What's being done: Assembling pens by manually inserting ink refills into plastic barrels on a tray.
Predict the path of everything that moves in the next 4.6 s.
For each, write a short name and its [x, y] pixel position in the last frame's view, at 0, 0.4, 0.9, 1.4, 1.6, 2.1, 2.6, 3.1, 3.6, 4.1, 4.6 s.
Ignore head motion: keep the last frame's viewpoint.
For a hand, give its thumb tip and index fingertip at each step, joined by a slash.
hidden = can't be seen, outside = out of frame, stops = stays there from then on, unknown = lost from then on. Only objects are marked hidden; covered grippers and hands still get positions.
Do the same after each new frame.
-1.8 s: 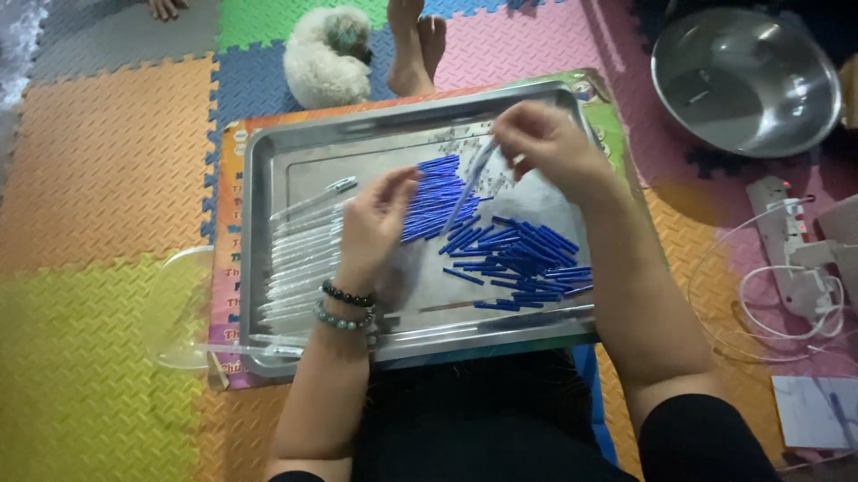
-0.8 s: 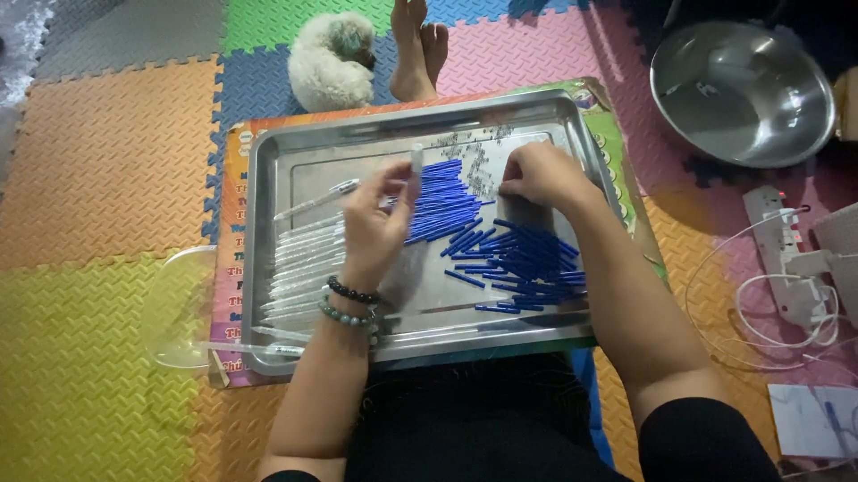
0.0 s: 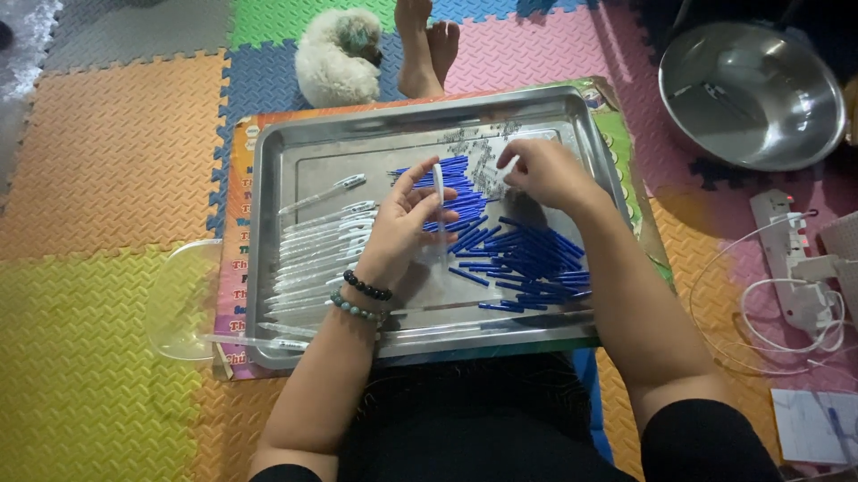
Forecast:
clear pen barrel with white clip: [441, 208] [457, 218] [458, 218] [458, 216] [453, 216] [455, 217] [448, 208] [441, 207] [453, 220] [457, 229] [457, 232]
thin blue ink refill: hidden hidden hidden hidden hidden hidden hidden [455, 192] [504, 143] [497, 156] [493, 162]
small metal spring: hidden [474, 142] [471, 148] [466, 159] [464, 155] [469, 155] [461, 161] hidden hidden hidden hidden
left hand: [439, 194]/[434, 159] [459, 210]/[464, 177] [459, 211]/[466, 177] [459, 211]/[466, 177] [456, 211]/[465, 176] [456, 209]/[466, 177] [450, 199]/[450, 158] [438, 193]/[437, 159] [456, 209]/[463, 176] [462, 215]/[471, 185] [463, 219]/[473, 188]
right hand: [513, 182]/[505, 170] [474, 145]/[476, 129] [474, 151]/[475, 136] [464, 162]/[461, 145] [468, 157]/[465, 142] [474, 162]/[470, 145] [470, 173]/[470, 162] [477, 193]/[478, 190] [545, 97]/[546, 92] [535, 100]/[537, 99] [533, 102]/[534, 101]

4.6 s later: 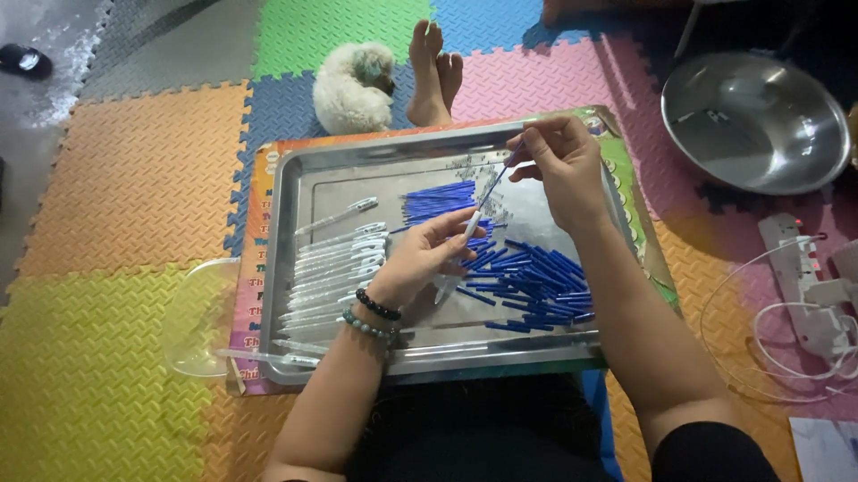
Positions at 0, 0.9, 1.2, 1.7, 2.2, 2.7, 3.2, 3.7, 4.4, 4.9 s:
clear pen barrel with white clip: [460, 250] [452, 238] [455, 255] [448, 243] [443, 233] [451, 237] [455, 238] [464, 240] [459, 234] [462, 232]
short blue pen plunger: hidden hidden [482, 252] [503, 170] [466, 192] [476, 189] [473, 189] [479, 189] [469, 192] hidden
left hand: [465, 237]/[475, 208] [453, 219]/[450, 180] [461, 237]/[459, 196] [450, 224]/[447, 190] [441, 215]/[441, 184] [455, 229]/[461, 197] [457, 227]/[464, 198] [461, 237]/[474, 206] [455, 228]/[469, 201] [457, 227]/[470, 202]
right hand: [530, 127]/[531, 126] [501, 248]/[498, 235] [500, 257]/[502, 249] [513, 186]/[508, 168] [477, 197]/[479, 187] [482, 167]/[481, 163] [476, 168]/[479, 163] [484, 170]/[475, 167] [472, 187]/[469, 195] [472, 192]/[470, 193]

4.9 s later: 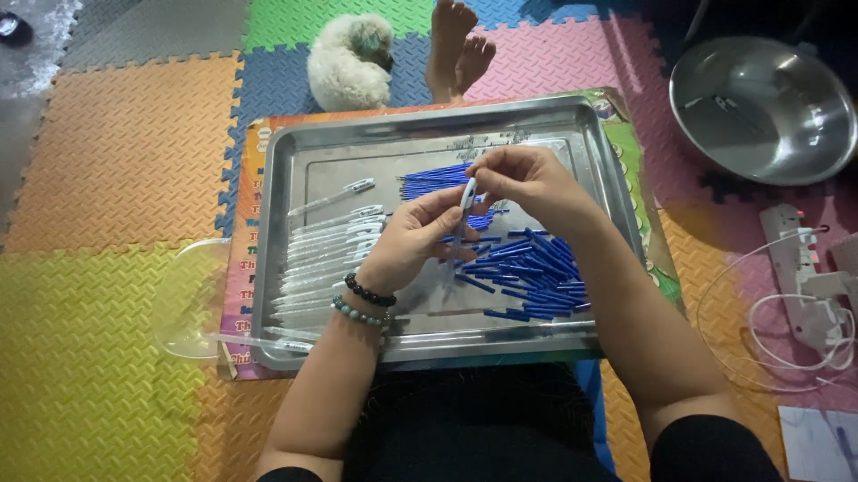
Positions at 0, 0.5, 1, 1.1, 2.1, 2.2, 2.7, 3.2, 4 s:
clear pen barrel with white clip: [463, 218] [616, 100] [576, 139] [564, 147] hidden hidden hidden hidden hidden
clear pen barrel with white clip: [331, 197] [331, 197] [332, 203] [329, 202] [360, 173] [393, 172] [445, 210] [422, 205] [418, 207]
small metal spring: hidden hidden hidden hidden hidden hidden [486, 163] [453, 193] [464, 185]
left hand: [458, 212]/[472, 187] [355, 207]/[363, 179] [399, 197]/[402, 172] [373, 207]/[378, 178] [368, 173]/[375, 159] [397, 172]/[402, 158] [451, 213]/[453, 190] [452, 201]/[446, 201] [451, 199]/[450, 191]
right hand: [474, 176]/[472, 177] [682, 83]/[678, 91] [616, 81]/[600, 83] [608, 84]/[595, 85] [508, 211]/[499, 203] [506, 210]/[501, 202] [487, 174]/[493, 159] [461, 204]/[462, 190] [468, 197]/[468, 180]

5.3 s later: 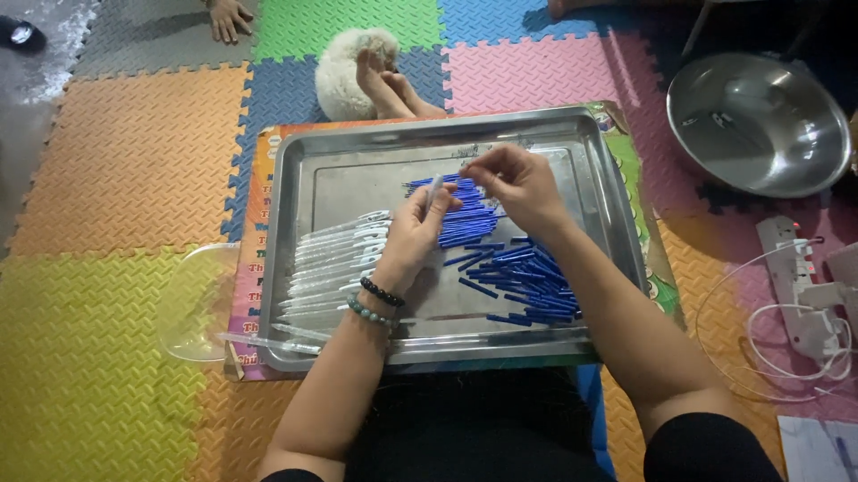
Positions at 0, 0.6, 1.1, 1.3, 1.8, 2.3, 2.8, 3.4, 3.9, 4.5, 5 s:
clear pen barrel with white clip: [428, 209] [440, 216] [407, 198] [418, 203] [446, 219] [447, 223] [419, 197] [437, 211] [445, 218] stops
thin blue ink refill: hidden hidden [453, 223] [457, 216] [501, 160] [492, 174] hidden hidden hidden hidden hidden
left hand: [444, 192]/[457, 190] [444, 197]/[464, 192] [400, 175]/[421, 161] [422, 185]/[436, 177] [440, 197]/[451, 181] [441, 198]/[449, 179] [413, 176]/[415, 154] [438, 196]/[447, 179] [450, 207]/[460, 189] stops
right hand: [468, 173]/[470, 165] [461, 185]/[461, 181] [484, 227]/[484, 219] [487, 211]/[487, 206] [521, 144]/[523, 139] [479, 171]/[475, 159] [460, 239]/[457, 235] [473, 168]/[474, 163] [474, 185]/[476, 146] [485, 159]/[482, 153] [471, 176]/[472, 172]

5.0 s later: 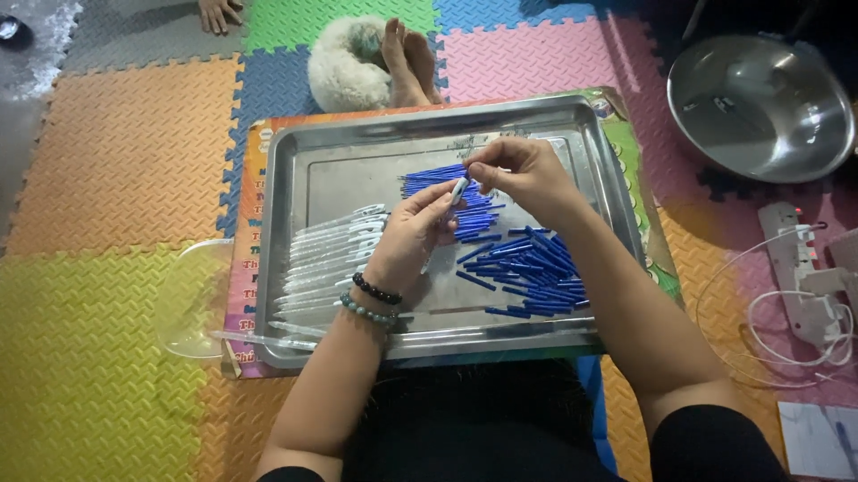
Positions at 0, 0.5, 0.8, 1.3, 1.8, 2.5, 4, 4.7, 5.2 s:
clear pen barrel with white clip: [446, 214] [449, 212] [450, 212] [451, 215] [489, 167] hidden hidden hidden hidden
clear pen barrel with white clip: hidden hidden hidden hidden hidden [355, 215] [447, 210] [424, 215] [420, 220]
left hand: [447, 197]/[462, 179] [451, 199]/[462, 182] [449, 199]/[462, 181] [452, 201]/[465, 185] [425, 193]/[429, 173] [355, 214]/[360, 218] [447, 202]/[444, 182] [452, 199]/[441, 186] [438, 186]/[436, 181]
right hand: [468, 170]/[469, 166] [470, 173]/[475, 174] [469, 175]/[468, 174] [471, 179]/[473, 180] [528, 124]/[528, 121] [683, 72]/[697, 64] [476, 191]/[470, 180] [476, 190]/[470, 169] [459, 179]/[463, 172]

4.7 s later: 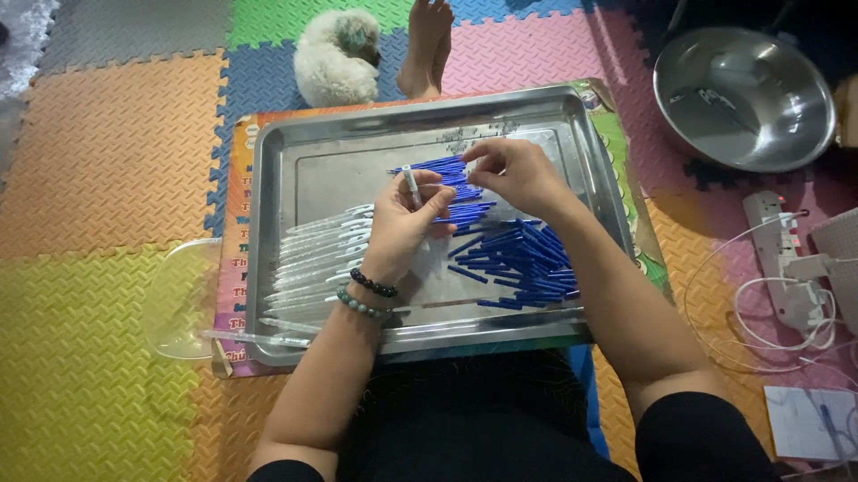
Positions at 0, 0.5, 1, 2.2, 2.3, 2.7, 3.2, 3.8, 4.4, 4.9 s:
clear pen barrel with white clip: [420, 208] [416, 213] [437, 210] [416, 202] [422, 206] [443, 215] [448, 222] [425, 195] [442, 210] [447, 225]
thin blue ink refill: hidden hidden hidden [461, 207] [457, 190] [506, 104] [486, 155] hidden hidden hidden
short blue pen plunger: hidden hidden hidden hidden hidden hidden hidden hidden [467, 150] [471, 168]
small metal spring: [466, 169] [449, 166] [454, 164] hidden hidden hidden hidden hidden hidden hidden
left hand: [447, 191]/[436, 178] [433, 178]/[432, 173] [439, 189]/[457, 179] [409, 173]/[417, 152] [416, 180]/[424, 159] [451, 205]/[447, 169] [459, 217]/[460, 177] [421, 173]/[400, 132] [450, 197]/[444, 161] [464, 213]/[461, 183]
right hand: [471, 182]/[465, 162] [454, 171]/[459, 164] [457, 164]/[464, 154] [497, 204]/[497, 199] [496, 185]/[491, 173] [556, 92]/[579, 68] [520, 121]/[541, 93] [443, 231]/[446, 227] [468, 152]/[469, 149] [469, 179]/[471, 155]

